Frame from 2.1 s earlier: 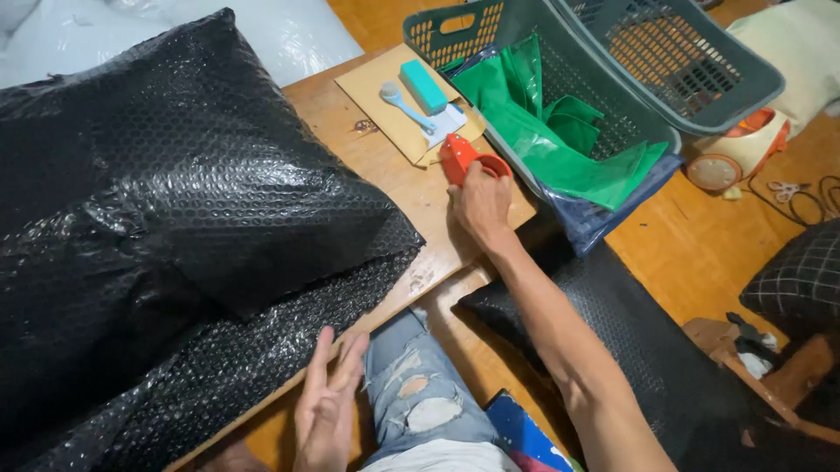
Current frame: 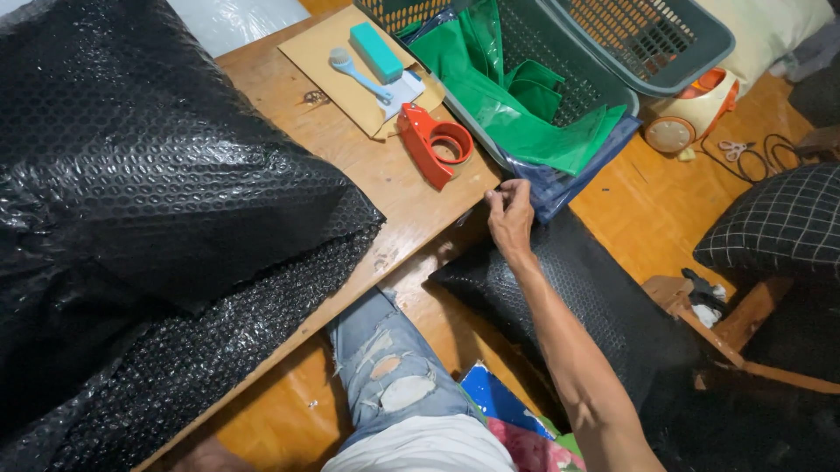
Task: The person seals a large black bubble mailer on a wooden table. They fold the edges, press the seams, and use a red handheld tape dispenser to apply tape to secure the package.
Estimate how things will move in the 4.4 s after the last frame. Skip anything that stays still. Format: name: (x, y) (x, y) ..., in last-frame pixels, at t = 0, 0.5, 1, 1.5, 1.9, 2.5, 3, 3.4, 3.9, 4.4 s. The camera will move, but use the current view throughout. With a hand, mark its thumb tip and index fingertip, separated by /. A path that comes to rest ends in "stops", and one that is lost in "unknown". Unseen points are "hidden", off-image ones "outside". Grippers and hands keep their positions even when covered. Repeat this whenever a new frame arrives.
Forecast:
large black bubble mailer: (138, 210) (138, 210) (138, 210) (47, 270) (37, 278) (48, 263) (69, 260) (66, 259) (65, 252) (67, 248)
right hand: (490, 192)/(504, 186) (488, 192)/(505, 185) (498, 204)/(512, 200) (215, 283)/(216, 273) (225, 253)/(245, 266) (259, 249)/(273, 240) (326, 301)/(343, 280) (327, 277)/(348, 261) (341, 258)/(332, 249) (339, 270)/(343, 256)

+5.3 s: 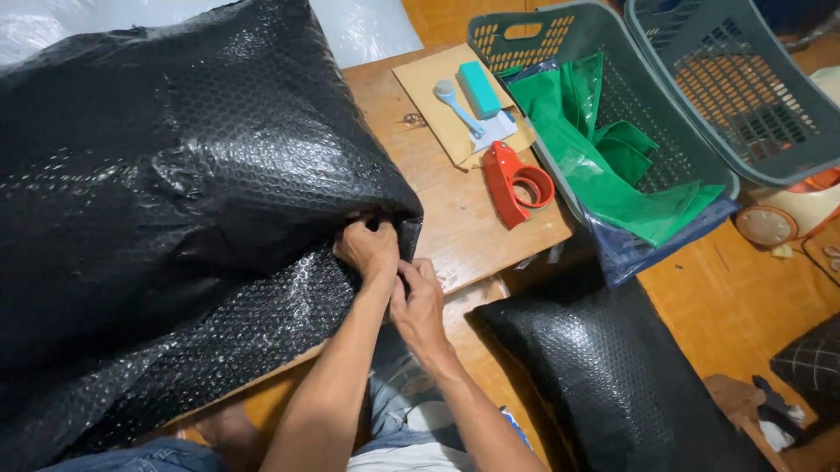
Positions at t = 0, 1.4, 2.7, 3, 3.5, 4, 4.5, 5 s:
large black bubble mailer: (184, 203) (167, 209) (153, 218) (157, 221) (156, 212) (158, 213) (142, 216) (151, 216)
left hand: (381, 223)/(374, 217) (83, 446)/(1, 470) (28, 377)/outside (92, 350)/outside (190, 318)/(199, 274) (218, 298)/(219, 275) (238, 242)/(259, 220) (254, 259)/(270, 245)
right hand: (398, 276)/(391, 264) (74, 346)/(91, 328) (249, 271)/(221, 269) (250, 267)/(221, 263) (237, 265)/(231, 265) (259, 268)/(255, 259) (263, 269)/(269, 262) (307, 264)/(313, 244)

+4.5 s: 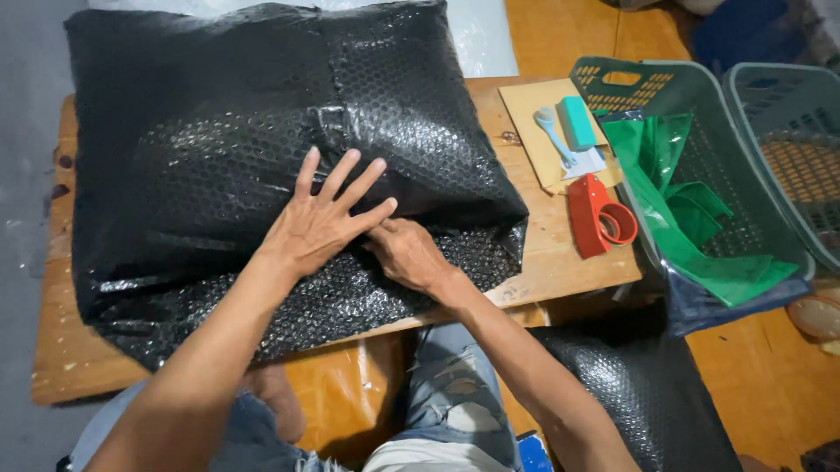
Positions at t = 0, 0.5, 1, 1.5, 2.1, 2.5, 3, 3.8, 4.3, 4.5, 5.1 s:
large black bubble mailer: (289, 170) (286, 172) (282, 170) (283, 174) (284, 173) (286, 168) (290, 174) (280, 163) (279, 152) (284, 153) (289, 153)
left hand: (363, 213)/(392, 197) (365, 232)/(383, 223) (366, 225)/(362, 224) (367, 218)/(364, 223) (371, 217)/(366, 223) (374, 218)/(368, 222) (376, 223)/(369, 225) (382, 244)/(373, 225) (385, 209)/(379, 203) (386, 201)/(383, 193) (361, 184)/(345, 182)
right hand: (365, 243)/(371, 238) (398, 249)/(406, 232) (369, 252)/(370, 241) (393, 325)/(396, 307) (404, 314)/(402, 305) (401, 314)/(401, 309) (405, 293)/(402, 282) (404, 209)/(401, 206) (412, 194)/(415, 185) (414, 188)/(411, 181) (398, 184)/(412, 183)

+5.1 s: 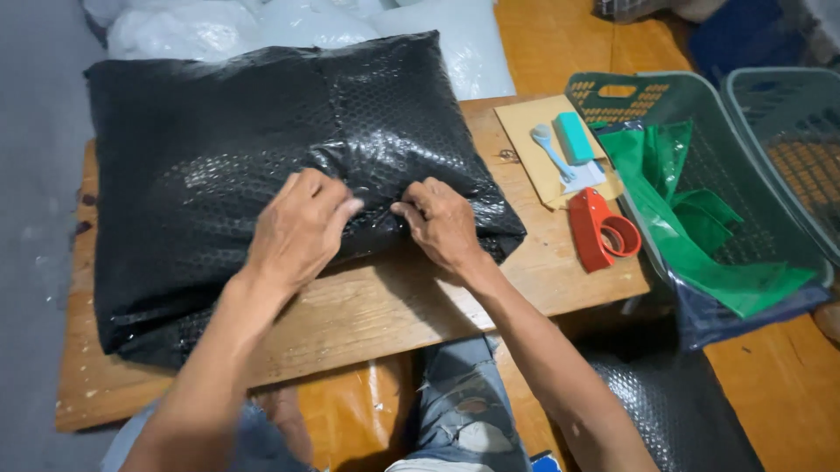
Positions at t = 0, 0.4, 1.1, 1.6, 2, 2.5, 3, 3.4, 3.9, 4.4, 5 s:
large black bubble mailer: (289, 184) (287, 178) (287, 174) (285, 181) (282, 180) (283, 181) (361, 149) (361, 152) (368, 146) (367, 151) (272, 186)
left hand: (358, 210)/(343, 208) (266, 282)/(264, 273) (248, 246)/(244, 249) (379, 222)/(379, 201) (383, 220)/(380, 204) (390, 209)/(384, 207) (375, 210)/(378, 201) (376, 211)/(377, 211) (379, 210)/(380, 211) (378, 209)/(381, 206) (384, 208)/(388, 204)
right hand: (394, 206)/(408, 205) (395, 206)/(409, 205) (392, 206)/(405, 202) (393, 206)/(404, 204) (398, 204)/(405, 204) (400, 203)/(410, 197) (530, 337)/(524, 342) (571, 321)/(565, 311) (573, 317)/(572, 315) (569, 329)/(585, 321) (391, 304)/(395, 242)

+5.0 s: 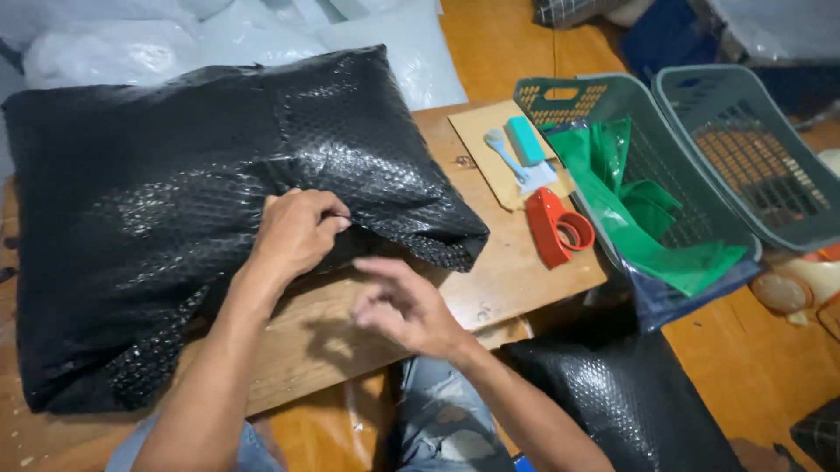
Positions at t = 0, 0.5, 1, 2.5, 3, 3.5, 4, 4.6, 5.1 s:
strip of clear tape: hidden (353, 223) (344, 217) (348, 214) (352, 216) (350, 214) (349, 212) (351, 207) (349, 203)
left hand: (344, 223)/(347, 218) (338, 217)/(347, 212) (331, 217)/(327, 202) (336, 218)/(329, 206) (336, 219)/(329, 209) (333, 217)/(326, 206) (338, 212)/(328, 201) (344, 210)/(322, 193) (344, 202)/(320, 197)
right hand: (358, 319)/(357, 256) (364, 220)/(371, 161) (356, 215)/(361, 150) (347, 223)/(365, 164) (367, 233)/(354, 170) (360, 222)/(357, 176) (358, 208)/(366, 183) (358, 209)/(375, 183) (358, 192)/(380, 184)

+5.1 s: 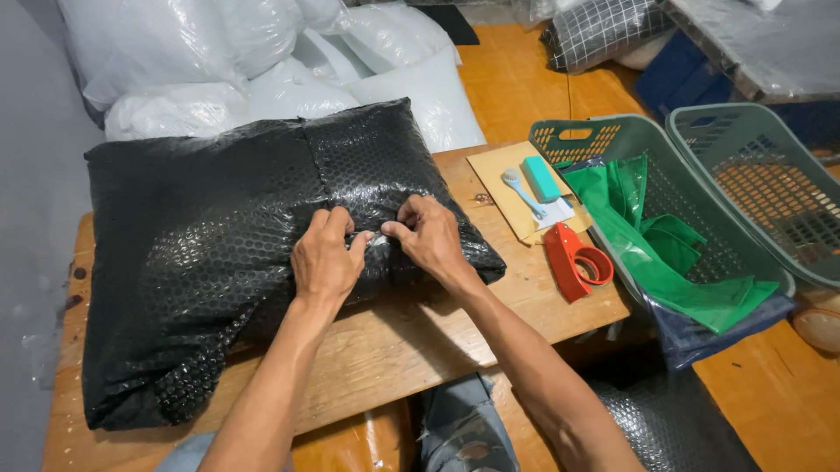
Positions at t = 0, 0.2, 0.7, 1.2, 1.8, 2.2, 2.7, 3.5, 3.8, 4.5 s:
left hand: (370, 238)/(348, 233) (369, 239)/(346, 232) (369, 240)/(346, 233) (374, 251)/(349, 229) (322, 303)/(308, 263) (261, 319)/(258, 310) (246, 293)/(251, 280) (191, 349)/(180, 332) (152, 418)/(137, 400) (93, 376)/(78, 355)
right hand: (383, 229)/(402, 221) (379, 237)/(403, 223) (372, 274)/(399, 223) (387, 263)/(402, 225) (384, 232)/(404, 226) (383, 232)/(404, 224) (320, 258)/(328, 245) (252, 282)/(265, 272) stops

